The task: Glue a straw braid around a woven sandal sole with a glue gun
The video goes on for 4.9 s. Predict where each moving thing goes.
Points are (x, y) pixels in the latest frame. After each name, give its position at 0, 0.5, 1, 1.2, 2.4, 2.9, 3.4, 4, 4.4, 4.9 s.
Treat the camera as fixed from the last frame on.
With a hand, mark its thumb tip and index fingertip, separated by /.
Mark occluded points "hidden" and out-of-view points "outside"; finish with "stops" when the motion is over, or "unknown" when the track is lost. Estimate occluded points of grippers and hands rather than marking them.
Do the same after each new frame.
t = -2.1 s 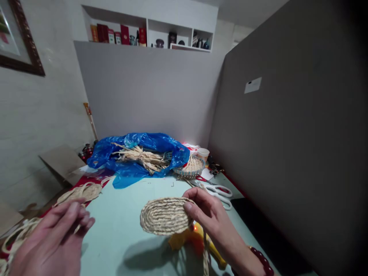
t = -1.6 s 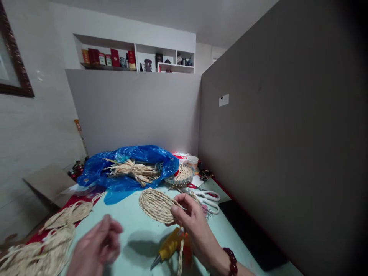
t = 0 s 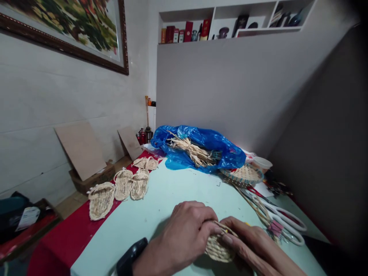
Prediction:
oval woven straw sole: (219, 244) (213, 227) (216, 229) (216, 229) (218, 235) (224, 216) (221, 223) (229, 211) (226, 217) (216, 231)
straw braid: (273, 260) outside outside outside outside outside outside outside outside outside
left hand: (220, 226)/(229, 235) (216, 207)/(215, 221) (217, 211)/(206, 211) (215, 211)/(204, 211) (216, 222)/(212, 214) unknown
right hand: (224, 238)/(219, 245) (234, 220)/(220, 218) (239, 220)/(224, 225) (239, 222)/(225, 225) (238, 229)/(227, 216) (240, 210)/(233, 210) (241, 217)/(232, 209) (244, 203)/(236, 201) (240, 208)/(232, 205) (228, 214)/(222, 213)

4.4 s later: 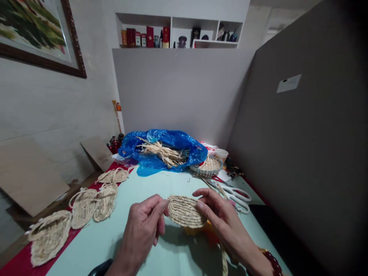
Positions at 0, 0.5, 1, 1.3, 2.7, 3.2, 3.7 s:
oval woven straw sole: (186, 212) (179, 227) (175, 229) (174, 232) (144, 199) (144, 203) (152, 206)
straw braid: (224, 261) (222, 263) outside (203, 217) (142, 177) (165, 183) (179, 199)
left hand: (167, 197)/(168, 218) (162, 195)/(151, 216) (180, 216)/(182, 208) (181, 215)/(179, 220) (144, 185)/(141, 188) (146, 187)/(142, 187) (155, 189)/(149, 187)
right hand: (197, 200)/(193, 198) (187, 208)/(185, 208) (187, 215)/(180, 211) (204, 224)/(199, 225) unknown

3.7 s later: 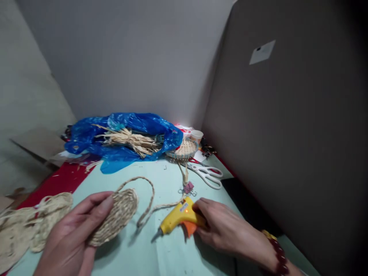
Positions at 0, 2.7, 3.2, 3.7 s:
oval woven straw sole: (114, 217) hidden (153, 239) (152, 239)
yellow glue gun: (183, 215) (202, 199) stops
straw braid: (151, 198) hidden (159, 200) (163, 203)
right hand: (198, 227)/(196, 223) (214, 211)/(208, 220) (213, 208)/(213, 225) (212, 207)/(215, 226)

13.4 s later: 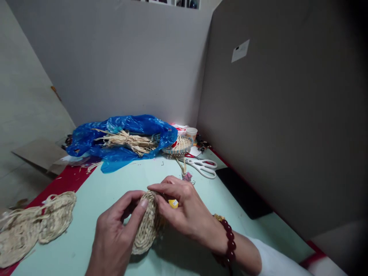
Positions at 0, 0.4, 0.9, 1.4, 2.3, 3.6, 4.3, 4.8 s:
oval woven straw sole: (145, 223) (154, 207) (153, 231) (151, 236) (154, 217) (162, 192) (157, 206) (153, 219)
straw braid: (169, 212) (172, 210) (172, 218) (168, 221) (173, 216) (179, 202) (177, 208) (178, 219)
left hand: (150, 200)/(149, 192) (125, 182)/(128, 177) (127, 187)/(131, 184) (133, 192)/(127, 222) (158, 198)/(150, 216) (146, 191)/(141, 205) (134, 191)/(131, 204) (142, 187)/(144, 178)
right hand: (157, 197)/(145, 188) (165, 181)/(155, 178) (160, 194)/(147, 191) (158, 197)/(145, 196) (162, 187)/(153, 187) (173, 170)/(165, 168) (166, 178)/(157, 177) (160, 188)/(150, 187)

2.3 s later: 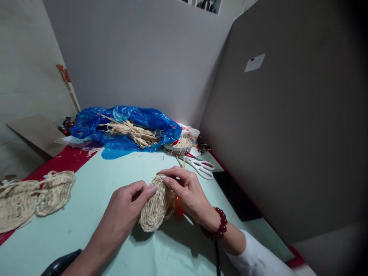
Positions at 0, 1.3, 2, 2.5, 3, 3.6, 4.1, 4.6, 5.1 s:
oval woven straw sole: (154, 204) (164, 183) (158, 195) (154, 205) (147, 209) (145, 208) (147, 207) (149, 212) (151, 219)
straw braid: (172, 205) (179, 195) (177, 199) (177, 209) (159, 183) (156, 184) (153, 185) (159, 186) (158, 188)
left hand: (160, 187)/(149, 203) (149, 180)/(142, 192) (138, 177)/(133, 190) (147, 174)/(148, 167) (154, 183)/(151, 173) (147, 186)/(143, 180) unknown
right hand: (164, 178)/(155, 177) (176, 164)/(169, 161) (169, 170)/(161, 168) (163, 178)/(154, 175) (159, 185)/(154, 181) (163, 188)/(157, 188) (165, 196)/(155, 199) (158, 188)/(160, 189) (158, 190)/(166, 200)

